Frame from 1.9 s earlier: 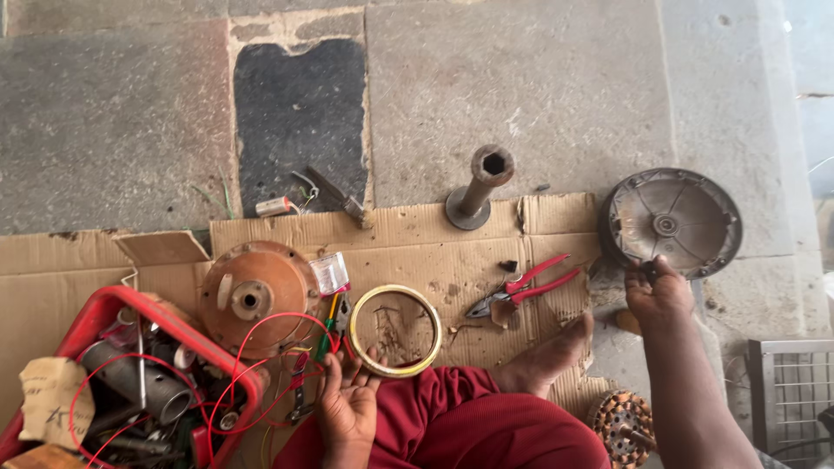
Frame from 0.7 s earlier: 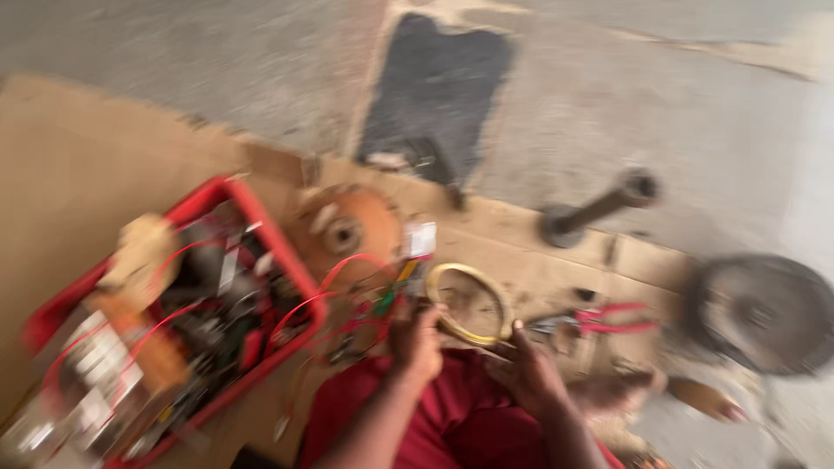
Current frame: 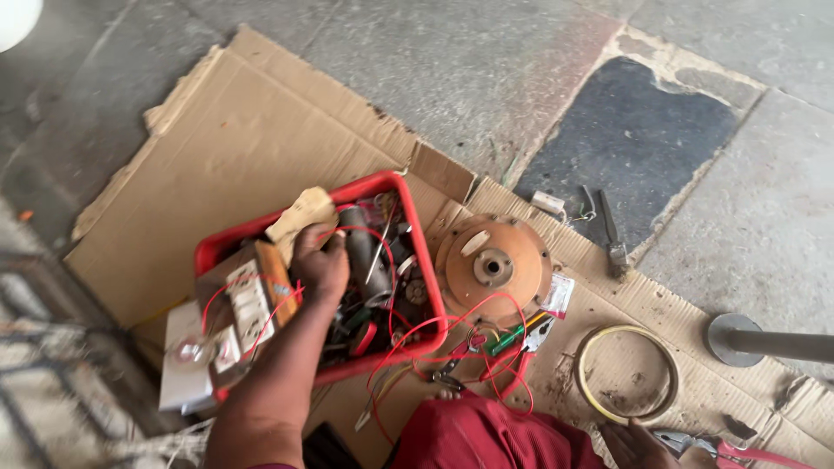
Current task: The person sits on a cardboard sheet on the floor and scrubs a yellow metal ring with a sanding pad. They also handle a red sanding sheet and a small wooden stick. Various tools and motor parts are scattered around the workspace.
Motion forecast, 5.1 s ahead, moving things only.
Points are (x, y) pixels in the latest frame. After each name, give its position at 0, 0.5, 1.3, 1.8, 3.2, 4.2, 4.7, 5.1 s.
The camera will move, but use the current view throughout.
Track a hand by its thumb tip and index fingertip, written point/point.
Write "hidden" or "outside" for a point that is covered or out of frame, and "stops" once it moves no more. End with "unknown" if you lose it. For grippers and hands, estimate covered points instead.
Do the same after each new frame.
red sandpaper sheet with tan backing: (301, 219) (291, 210) (496, 355) (614, 403) (673, 441) (671, 436) (677, 442) (690, 442)
left hand: (341, 232)/(324, 228) (314, 207)/(316, 217) (442, 338)/(452, 331) (539, 408)/(544, 391) outside outside outside/(639, 422) outside/(655, 434)
right hand: (637, 413)/(616, 413) (632, 416)/(619, 410) (627, 436)/(622, 416) outside/(655, 462) outside outside outside outside

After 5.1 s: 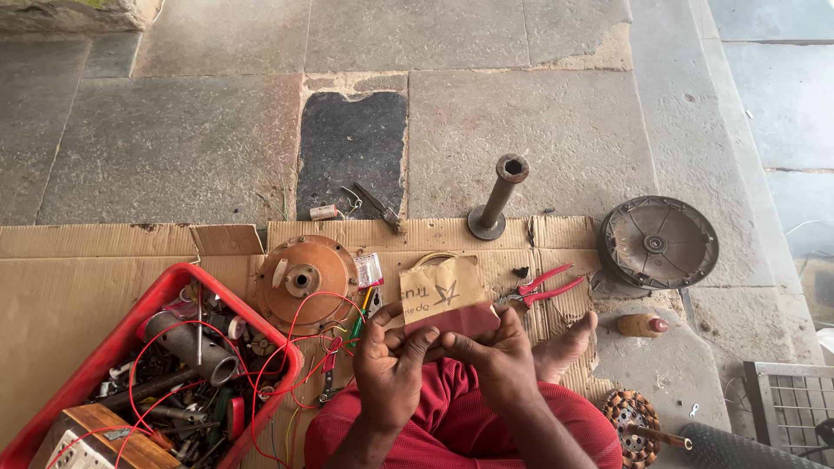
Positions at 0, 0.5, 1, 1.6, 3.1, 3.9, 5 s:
red sandpaper sheet with tan backing: (446, 300) (361, 270) (437, 314) (437, 353) (482, 376) (469, 378) (462, 343)
left hand: (425, 333)/(407, 305) (354, 313)/(341, 306) (396, 325)/(351, 293) (428, 318)/(429, 316) (485, 355)/(493, 319) (481, 332)/(481, 326) (440, 328)/(441, 308)
right hand: (451, 341)/(467, 312) (552, 314)/(546, 305) (475, 308)/(468, 301) (448, 339)/(447, 333) (509, 343)/(501, 319) (496, 329)/(490, 322) (509, 307)/(501, 292)

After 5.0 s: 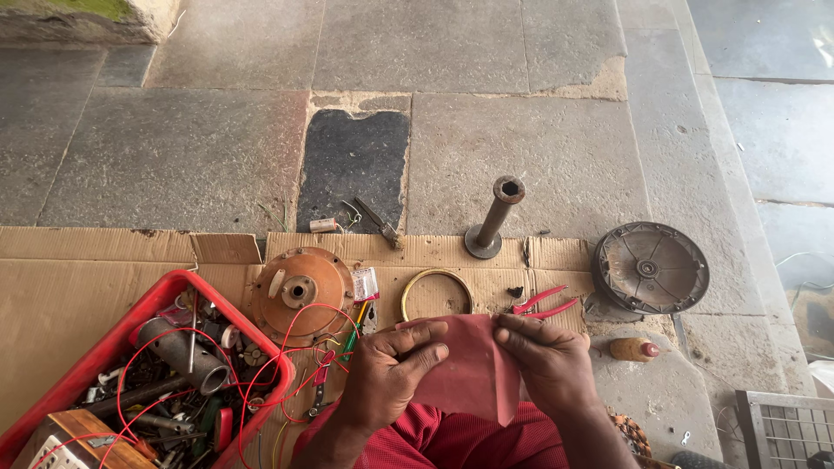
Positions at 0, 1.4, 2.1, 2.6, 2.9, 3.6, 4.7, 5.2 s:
red sandpaper sheet with tan backing: (463, 367) (439, 361) (435, 354) (450, 345) (445, 337) (401, 328) (184, 407) (184, 407)
left hand: (441, 351)/(442, 331) (429, 365)/(429, 329) (436, 367)/(431, 339) (455, 369)/(445, 325) (448, 366)/(441, 331) (407, 356)/(401, 320) (413, 327)/(393, 333) (435, 327)/(429, 325)
right hand: (509, 333)/(502, 318) (492, 337)/(487, 324) (493, 348)/(485, 338) (513, 340)/(503, 328) (511, 349)/(501, 341) (523, 334)/(517, 322) (529, 340)/(527, 328) (501, 335)/(513, 321)

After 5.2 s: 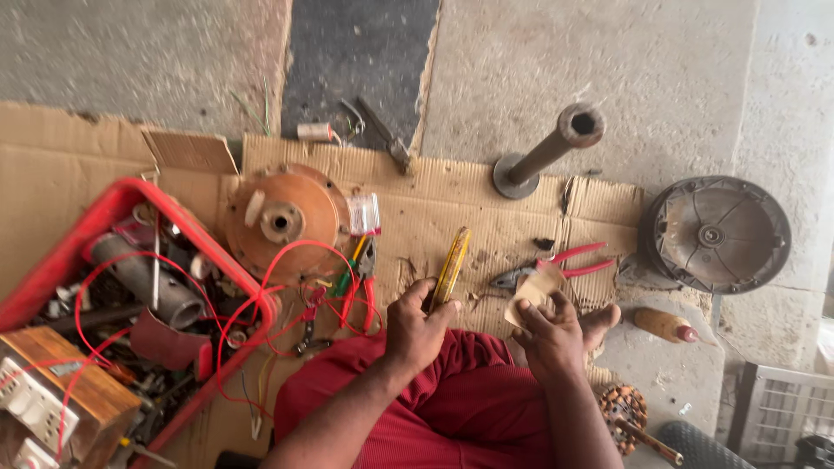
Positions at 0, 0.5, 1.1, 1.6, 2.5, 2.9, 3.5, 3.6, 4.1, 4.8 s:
yellow metal ring: (450, 270) (410, 256) (425, 266) (417, 268) (423, 265) (413, 259) (413, 262) (406, 254) (416, 259) (422, 259)
small sandpaper strip: (532, 294) (486, 289) (443, 292) (436, 301) (441, 269) (440, 282) (441, 280) (443, 286) (451, 288) (445, 267)
left hand: (455, 301)/(447, 294) (406, 280)/(411, 296) (443, 297)/(433, 312) (427, 287)/(424, 303) (434, 294)/(434, 304) (418, 283)/(423, 278) (425, 280)/(425, 296) (408, 275)/(419, 274) (423, 278)/(428, 288) (430, 281)/(436, 285)
right hand: (528, 307)/(544, 288) (474, 296)/(483, 297) (440, 285)/(434, 282) (438, 279)/(431, 278) (442, 279)/(436, 279) (444, 277)/(438, 277) (448, 273)/(439, 274) (449, 274)/(439, 275) (455, 273)/(444, 275) (461, 269)/(448, 271)

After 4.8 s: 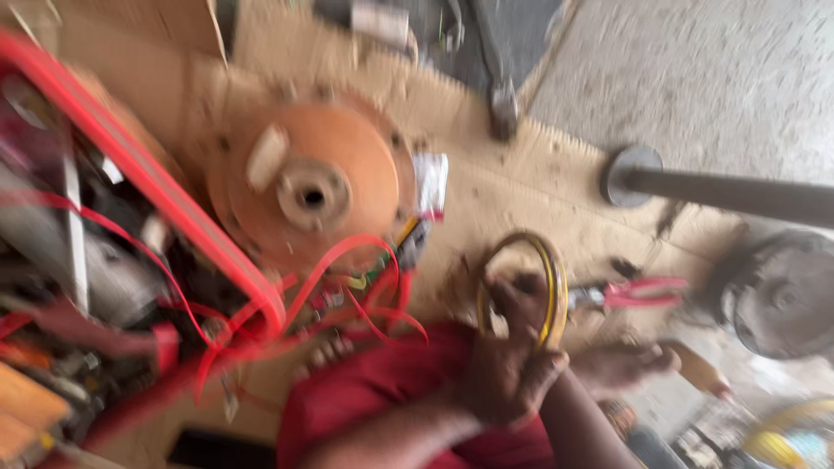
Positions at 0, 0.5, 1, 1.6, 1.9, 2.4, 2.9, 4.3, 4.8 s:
yellow metal ring: (523, 294) (518, 294) (511, 303) (517, 297) (518, 299) (506, 307) (511, 295) (529, 310) (532, 300)
small sandpaper strip: (512, 278) (510, 300) (504, 299) (503, 302) (512, 318) (494, 296) (503, 288) (476, 272) (489, 254)
left hand: (554, 361)/(545, 352) (564, 344)/(546, 353) (569, 343)/(554, 340) (572, 347)/(555, 350) (579, 344)/(563, 339) (562, 350)/(543, 355) (561, 332)/(554, 329) (525, 318)/(515, 263) (523, 317)/(516, 263)
right hand: (539, 296)/(510, 279) (564, 318)/(534, 287) (551, 320)/(511, 296) (557, 323)/(512, 299) (525, 316)/(501, 302) (556, 330)/(513, 299) (519, 314)/(500, 299) (477, 289)/(486, 294) (473, 290)/(484, 297)

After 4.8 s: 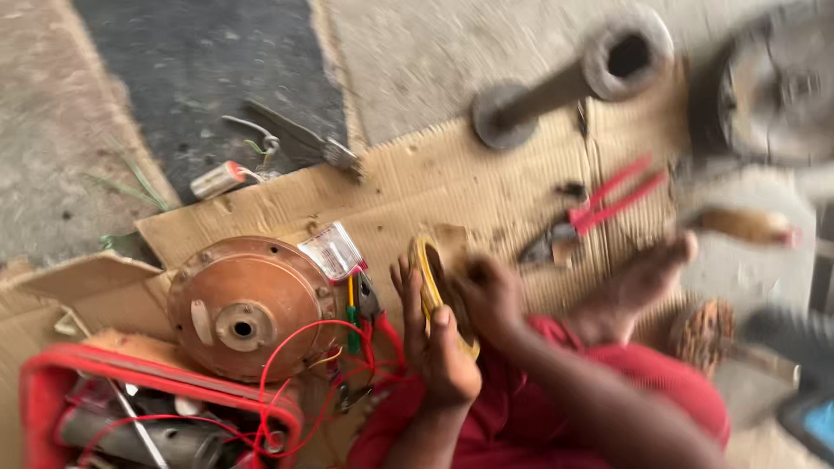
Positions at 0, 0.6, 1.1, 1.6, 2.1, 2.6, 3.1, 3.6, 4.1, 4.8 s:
yellow metal ring: (444, 300) (443, 303) (443, 313) (435, 294) (442, 303) (437, 300) (429, 279) (438, 280) hidden hidden
small sandpaper strip: (450, 250) (444, 251) (445, 303) (451, 270) (445, 252) (449, 264) (437, 286) hidden hidden hidden
left hand: (438, 323)/(413, 279) (426, 318)/(404, 275) (426, 313)/(406, 267) (413, 307)/(395, 266) (410, 302)/(395, 257) (403, 270)/(377, 238) (395, 223)/(370, 201) (465, 249)/(443, 223) (481, 245)/(462, 222) (448, 231)/(432, 211)
right hand: (455, 290)/(472, 287) (460, 289)/(470, 284) (459, 290)/(467, 290) (451, 284)/(467, 285) (445, 270)/(463, 264) (460, 296)/(471, 287) (458, 311)/(466, 302) (451, 293)/(458, 290) (459, 297)/(465, 296) (464, 296)/(472, 296)

